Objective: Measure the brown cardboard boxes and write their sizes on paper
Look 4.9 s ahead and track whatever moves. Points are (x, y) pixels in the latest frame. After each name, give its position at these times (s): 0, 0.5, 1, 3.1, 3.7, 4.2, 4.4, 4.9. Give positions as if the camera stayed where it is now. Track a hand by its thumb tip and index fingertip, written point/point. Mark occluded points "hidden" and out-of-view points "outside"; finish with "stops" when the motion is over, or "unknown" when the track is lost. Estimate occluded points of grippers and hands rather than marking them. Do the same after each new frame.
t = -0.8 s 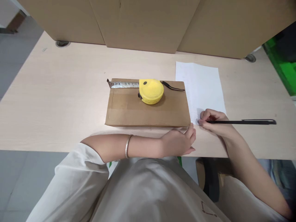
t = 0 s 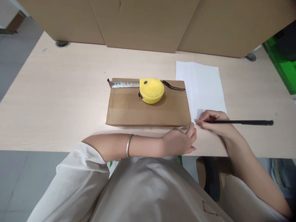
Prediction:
brown cardboard box: (148, 105) (148, 105) (148, 105) (123, 96) (161, 102) stops
yellow tape measure: (152, 91) (152, 91) (152, 91) (207, 51) (199, 32) (159, 32) (163, 30) (203, 38)
black pen: (236, 122) (233, 122) (239, 111) (186, 103) stops
left hand: (196, 147)/(195, 129) (196, 146)/(195, 129) (196, 147)/(195, 129) (66, 119)/(23, 54) (146, 158)/(146, 119) (154, 56)/(152, 46) (154, 56)/(153, 46) (155, 54)/(158, 43)
right hand: (193, 121)/(203, 124) (193, 122)/(202, 126) (193, 115)/(208, 122) (236, 9)/(204, 42) (202, 16)/(195, 23) (142, 11)/(153, 24) (147, 8)/(157, 23) (200, 20)/(203, 29)

